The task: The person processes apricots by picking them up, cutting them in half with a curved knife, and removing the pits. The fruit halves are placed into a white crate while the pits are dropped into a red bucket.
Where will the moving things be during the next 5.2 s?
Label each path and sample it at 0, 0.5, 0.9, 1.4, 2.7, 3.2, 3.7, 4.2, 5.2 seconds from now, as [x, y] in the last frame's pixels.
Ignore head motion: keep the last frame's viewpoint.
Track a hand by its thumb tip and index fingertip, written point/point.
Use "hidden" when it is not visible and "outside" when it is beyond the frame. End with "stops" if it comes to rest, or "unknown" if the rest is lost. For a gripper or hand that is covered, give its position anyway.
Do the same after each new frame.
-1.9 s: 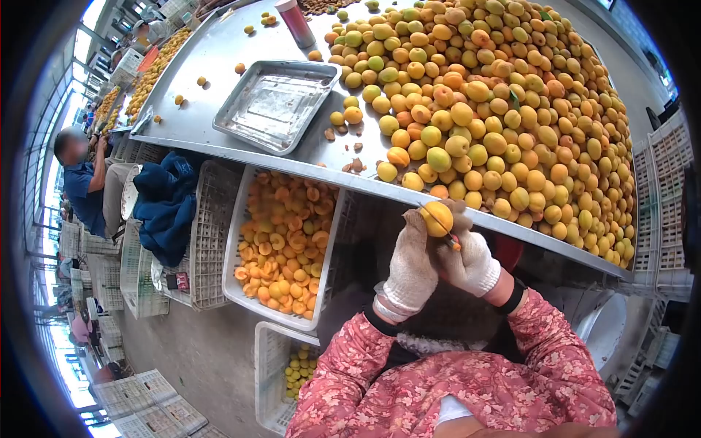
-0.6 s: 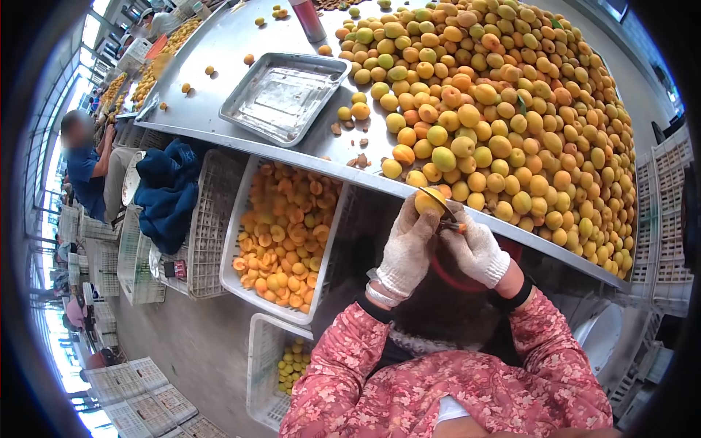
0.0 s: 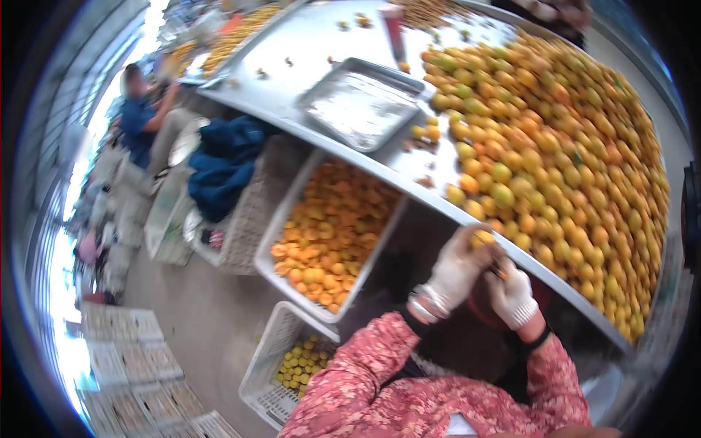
curved knife with red handle: [496, 266] [497, 263] [510, 258] [540, 246] [595, 242] [585, 237] [576, 224] [597, 232] [582, 229]
golden yellow apricot: [482, 240] [487, 250] [491, 246] [511, 255] [518, 270] [517, 271] [520, 276] [518, 291] hidden
left hand: [493, 246]/[492, 230] [494, 260]/[498, 238] [482, 251]/[499, 229] [512, 261]/[517, 244] [523, 271]/[520, 252] [526, 271]/[517, 253] [526, 270]/[531, 258] [525, 288]/[529, 279] [458, 190]/[449, 173]
right hand: [486, 275]/[490, 258] [487, 275]/[479, 266] [497, 272]/[497, 254] [521, 255]/[517, 256] [570, 225]/[578, 218] [560, 220]/[565, 213] [567, 211]/[562, 221] [585, 220]/[579, 233] [567, 224]/[566, 224]

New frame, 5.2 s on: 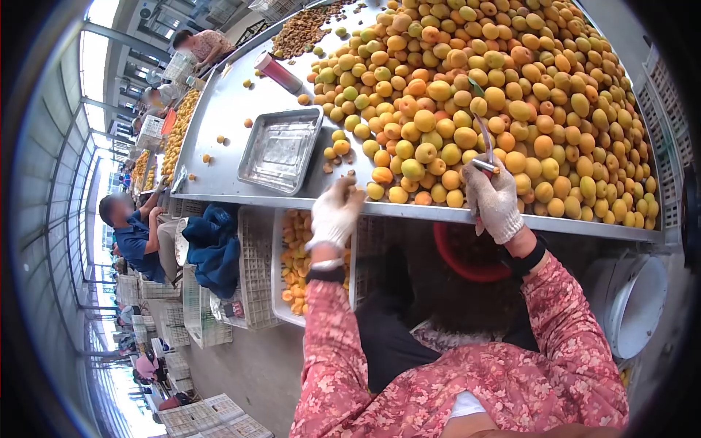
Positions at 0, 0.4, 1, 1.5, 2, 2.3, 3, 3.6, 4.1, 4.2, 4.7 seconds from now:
curved knife with red handle: [490, 161] [497, 150] [438, 203] [440, 215] [433, 226] [429, 225] [430, 235] [428, 239] [421, 237] stops
reddish orange apricot: [382, 175] [379, 172] [422, 205] [424, 221] [425, 235] [417, 235] [405, 225] [398, 225] [388, 222] [387, 222] [392, 226]
left hand: [360, 192]/[350, 181] [379, 179]/[376, 166] [420, 215]/[421, 190] [431, 234]/[422, 205] [432, 246]/[420, 219] [423, 248]/[414, 220] [407, 236]/[400, 206] [406, 237]/[393, 205] [361, 222]/[392, 202] [363, 222]/[394, 205] [388, 233]/[396, 207]
right hand: [465, 167]/[467, 167] [485, 155]/[477, 160] [437, 221]/[437, 214] [438, 232]/[441, 223] [429, 241]/[435, 243] [436, 223]/[435, 256] [424, 253]/[430, 246] [417, 251]/[422, 241] [413, 250]/[415, 231] [411, 251]/[417, 231] [415, 249]/[416, 216]

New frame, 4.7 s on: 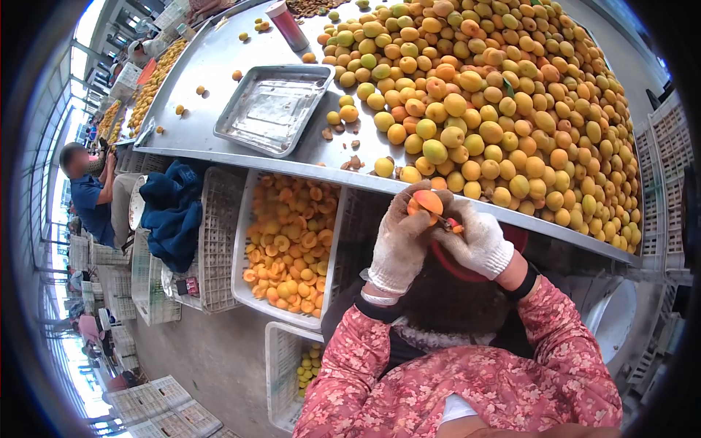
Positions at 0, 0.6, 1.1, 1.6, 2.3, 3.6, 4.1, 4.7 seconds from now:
curved knife with red handle: [446, 221] [473, 200] [473, 200] [451, 226] [478, 174] [541, 174] [482, 194] [462, 214]
reddish orange apricot: [425, 206] [447, 206] [463, 205] [439, 226] hidden hidden hidden hidden
small yellow apricot: [410, 175] [410, 175] [410, 175] [410, 175] [410, 175] [430, 165] [459, 200] [442, 212]
left hand: [425, 213]/[430, 186] [440, 212]/[444, 188] [452, 220]/[455, 201] [437, 223]/[444, 209] [264, 227]/[268, 223] [430, 159]/[432, 150] [449, 186]/[457, 181] [429, 201]/[446, 195]
right hand: [437, 236]/[445, 201] [477, 219]/[460, 196] [473, 221]/[471, 183] [447, 247]/[438, 197] [469, 189]/[460, 180] [538, 182]/[521, 173] [478, 211]/[476, 213] [457, 233]/[461, 229]

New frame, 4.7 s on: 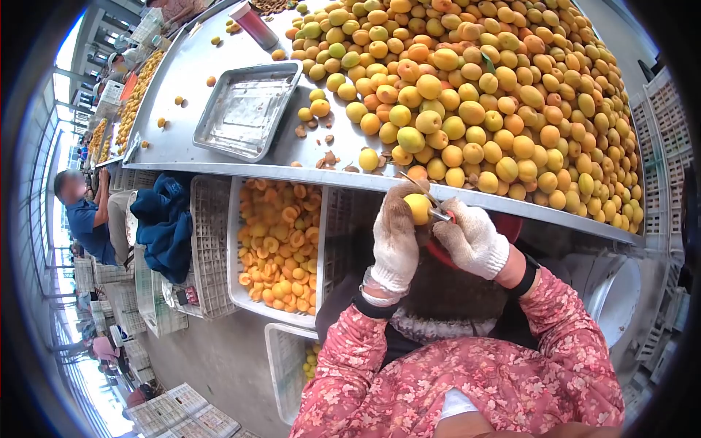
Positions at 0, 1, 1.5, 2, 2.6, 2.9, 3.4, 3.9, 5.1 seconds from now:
curved knife with red handle: [439, 208] [423, 221] [423, 224] [418, 219] [414, 217] [414, 218] [416, 219] [414, 222] [417, 215]
small yellow apricot: [416, 208] [392, 206] [400, 211] [399, 202] [386, 200] [390, 203] [395, 201] [397, 205] [386, 205]
left hand: [398, 200]/[421, 188] [355, 207]/[399, 188] [363, 211]/[405, 193] [376, 200]/[411, 181] [356, 203]/[387, 173] [355, 197]/[399, 178] [364, 196]/[406, 182] [356, 201]/[409, 190] [385, 204]/[393, 190]
right hand: [434, 230]/[440, 225] [418, 243]/[423, 239] [413, 243]/[416, 240] [414, 232]/[415, 223] [412, 233]/[414, 225] [411, 234]/[415, 227] [413, 235]/[411, 228] [405, 240]/[408, 220] [414, 228]/[415, 225]

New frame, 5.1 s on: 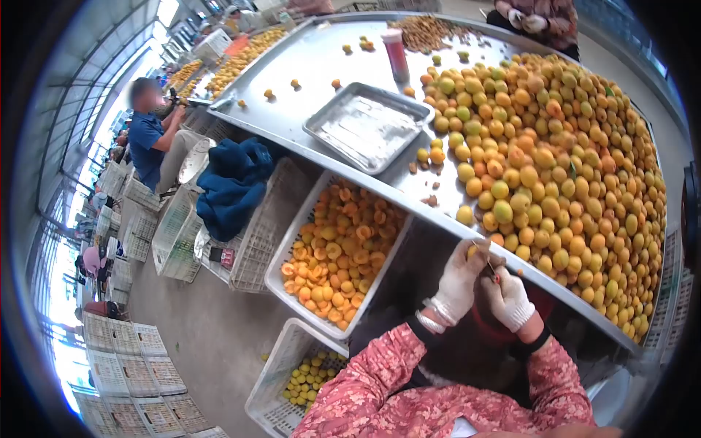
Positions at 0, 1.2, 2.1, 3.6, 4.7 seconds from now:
curved knife with red handle: [492, 270] [515, 284] [507, 285] [501, 281] [502, 288]
small yellow apricot: [476, 253] [508, 268] [505, 267] [498, 264] [495, 270]
left hand: [480, 251]/[487, 243] [515, 280]/[515, 254] [508, 278]/[516, 258] [487, 254]/[507, 257] [501, 281]/[505, 258]
right hand: [487, 279]/[486, 278] [505, 288]/[516, 271] [501, 292]/[508, 261] [491, 291]/[496, 285] [494, 298]/[503, 288]

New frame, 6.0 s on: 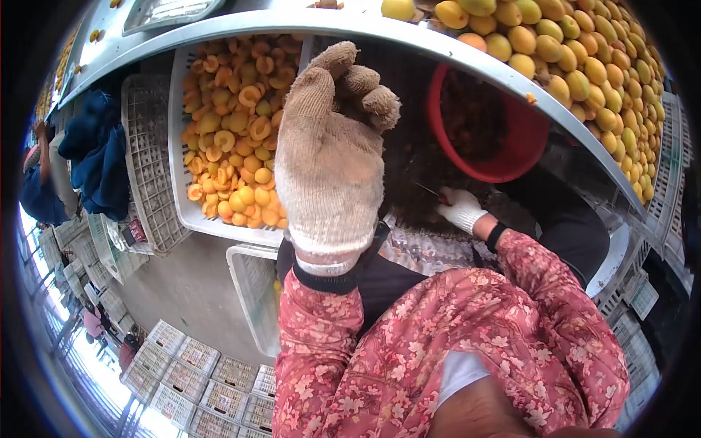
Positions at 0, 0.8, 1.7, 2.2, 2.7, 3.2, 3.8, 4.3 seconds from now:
curved knife with red handle: [440, 197] hidden [532, 280] [582, 331] [578, 361] [539, 394] [483, 404] [604, 349]
small yellow apricot: hidden hidden [506, 315] [547, 351] hidden hidden hidden [538, 369]
left hand: [304, 79]/[343, 53] [356, 89]/[379, 73] [500, 328]/[514, 298] [543, 358]/[559, 336] [548, 344]/[561, 315] [532, 346]/[533, 362] [490, 325]/[523, 318] [517, 365]/[533, 366]
right hand: [437, 207]/[442, 199] [433, 220]/[433, 213] [529, 295]/[503, 286] [563, 344]/[564, 337] [568, 364]/[572, 365] [534, 390]/[546, 398] [488, 395]/[501, 400] [585, 348]/[575, 358]

